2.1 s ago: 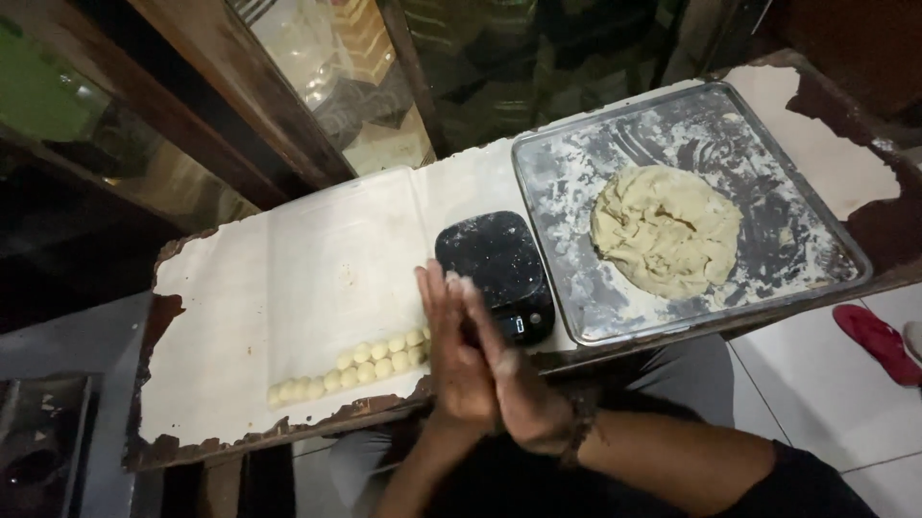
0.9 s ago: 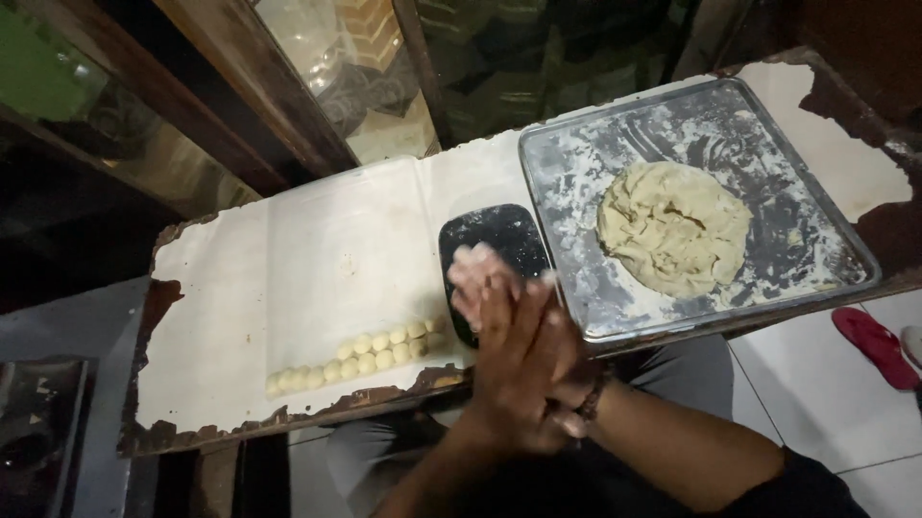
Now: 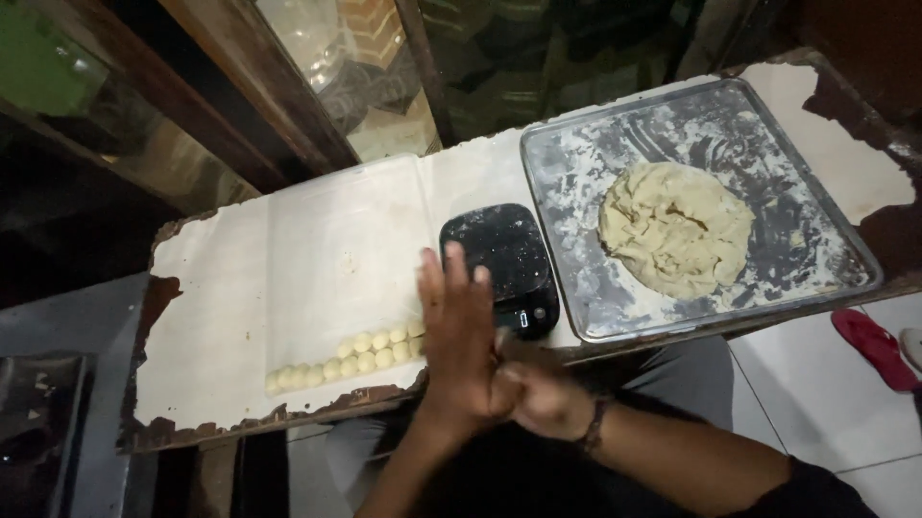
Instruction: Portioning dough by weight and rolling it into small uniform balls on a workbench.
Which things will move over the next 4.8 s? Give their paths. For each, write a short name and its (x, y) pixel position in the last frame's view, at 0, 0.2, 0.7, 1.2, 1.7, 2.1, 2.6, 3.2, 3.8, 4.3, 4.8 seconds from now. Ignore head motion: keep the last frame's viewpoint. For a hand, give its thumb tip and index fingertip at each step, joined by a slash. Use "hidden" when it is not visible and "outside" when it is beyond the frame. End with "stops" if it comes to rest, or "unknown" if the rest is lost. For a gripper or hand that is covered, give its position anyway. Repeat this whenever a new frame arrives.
left hand: (530, 383)/(496, 279) (580, 419)/(551, 307) (525, 393)/(489, 285) (562, 408)/(492, 303) (528, 391)/(497, 285) (524, 393)/(484, 282) (537, 346)/(518, 286) (521, 386)/(488, 281) (535, 366)/(511, 287) (535, 343)/(505, 277) (562, 401)/(520, 291)
right hand: (508, 365)/(476, 357) (538, 295)/(483, 269) (492, 395)/(484, 377) (507, 388)/(488, 375) (487, 331)/(467, 319) (509, 374)/(474, 330) (493, 390)/(481, 376) (500, 344)/(491, 335) (515, 354)/(498, 348) (494, 348)/(443, 331) (497, 335)/(463, 328)

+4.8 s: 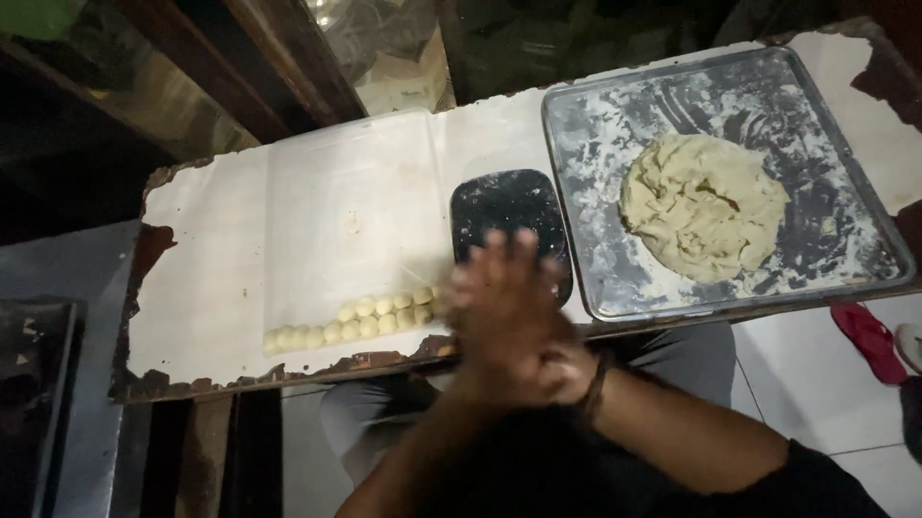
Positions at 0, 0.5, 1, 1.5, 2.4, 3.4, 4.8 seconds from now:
left hand: (586, 384)/(551, 264) (574, 372)/(537, 257) (572, 389)/(541, 268) (565, 356)/(510, 253) (582, 371)/(544, 262) (578, 366)/(546, 261) (481, 331)/(468, 294)
right hand: (515, 308)/(477, 299) (550, 286)/(529, 285) (555, 300)/(537, 301) (558, 314)/(543, 317) (556, 328)/(546, 336) (502, 353)/(499, 371) (474, 298)/(476, 300)

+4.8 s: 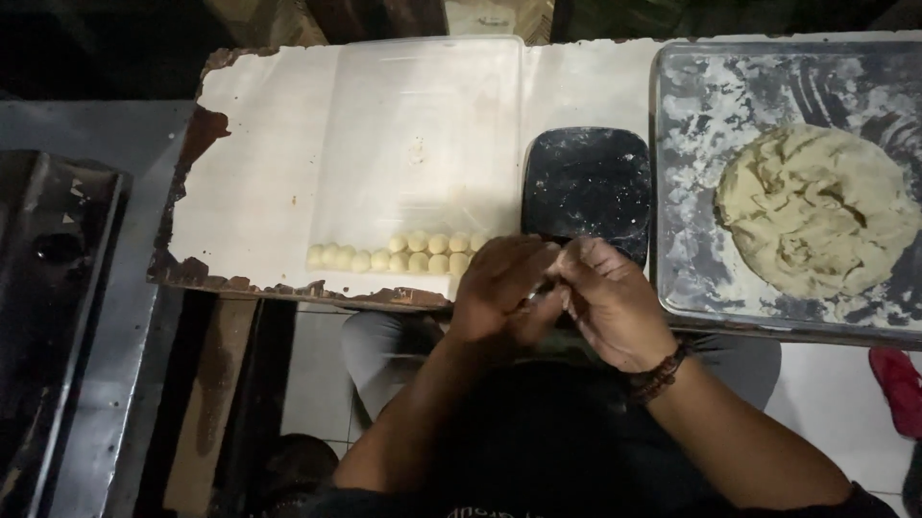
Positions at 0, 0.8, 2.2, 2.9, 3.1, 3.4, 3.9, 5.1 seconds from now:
left hand: (560, 293)/(556, 251) (383, 233)/(373, 221) (386, 240)/(383, 225) (530, 284)/(535, 276) (552, 286)/(555, 274) (553, 287)/(556, 276) (542, 294)/(548, 278) (544, 291)/(550, 271)
right hand: (556, 256)/(555, 260) (570, 254)/(558, 251) (630, 257)/(636, 239) (777, 172)/(784, 170) (776, 168)/(786, 180) (783, 179)/(790, 189) (791, 190)/(790, 187) (792, 168)/(808, 170)

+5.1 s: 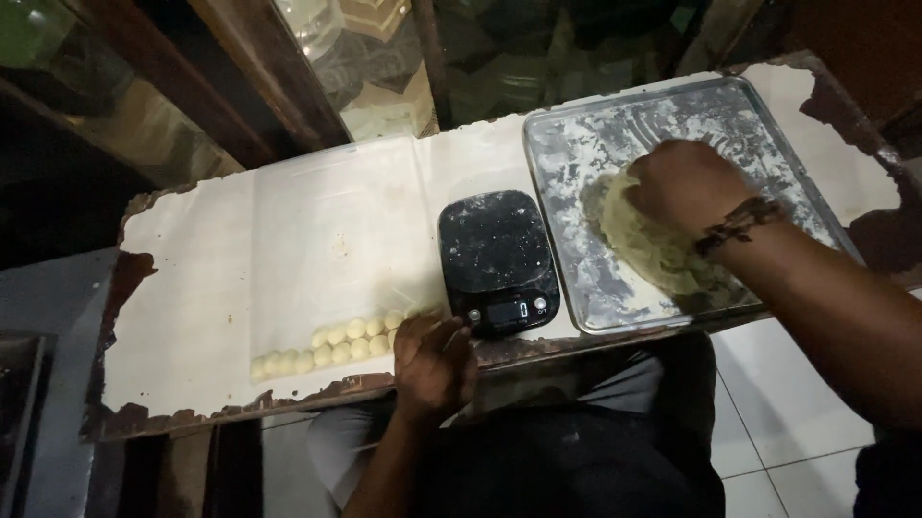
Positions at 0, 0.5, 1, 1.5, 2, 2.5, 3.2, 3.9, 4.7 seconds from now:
small dough ball: hidden hidden (535, 197) (489, 242) (491, 244) (491, 244) (487, 239) hidden hidden
left hand: (472, 343)/(471, 325) (471, 343)/(470, 329) (472, 341)/(469, 324) (472, 332)/(469, 319) (467, 331)/(468, 318) (468, 331)/(469, 318) (470, 322)/(470, 317) (425, 298)/(432, 281) (551, 376)/(499, 276)
right hand: (641, 193)/(655, 190) (659, 155)/(669, 152) (547, 207)/(533, 198) (496, 238)/(494, 239) (521, 228)/(514, 223) (583, 225)/(579, 219) (493, 254)/(485, 246) (474, 337)/(457, 330) (519, 360)/(476, 322)

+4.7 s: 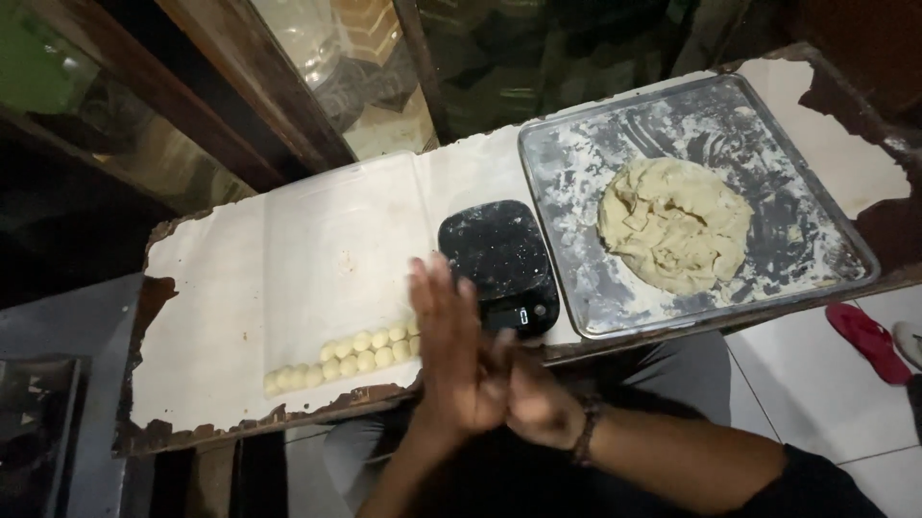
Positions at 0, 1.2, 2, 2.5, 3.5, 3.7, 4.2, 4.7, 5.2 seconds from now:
left hand: (531, 385)/(474, 291) (558, 431)/(518, 308) (518, 414)/(483, 289) (520, 304)/(482, 274) (511, 350)/(503, 296) (512, 402)/(486, 290) (538, 405)/(507, 301) (539, 402)/(504, 292) (559, 406)/(512, 292)
right hand: (508, 371)/(468, 334) (514, 325)/(500, 300) (496, 347)/(440, 323) (529, 407)/(541, 299) (493, 396)/(518, 300) (497, 368)/(454, 324) (533, 298)/(454, 297) (502, 317)/(446, 303) (544, 312)/(485, 296)

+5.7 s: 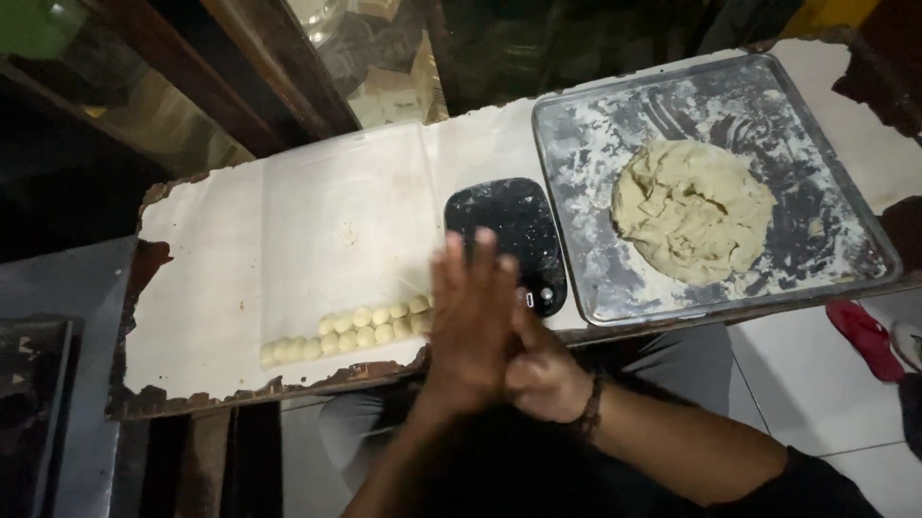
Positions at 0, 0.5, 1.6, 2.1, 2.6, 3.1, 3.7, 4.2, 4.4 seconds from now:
left hand: (561, 383)/(520, 263) (581, 388)/(553, 273) (530, 388)/(512, 270) (511, 356)/(478, 255) (563, 387)/(532, 269) (512, 342)/(470, 245) (457, 328)/(449, 288) (395, 322)/(381, 304) (299, 317)/(286, 300)
right hand: (492, 367)/(502, 307) (501, 351)/(509, 299) (487, 355)/(487, 322) (512, 311)/(474, 285) (491, 354)/(493, 312) (480, 363)/(470, 342) (463, 309)/(457, 293) (462, 301)/(447, 301) (474, 300)/(462, 296)

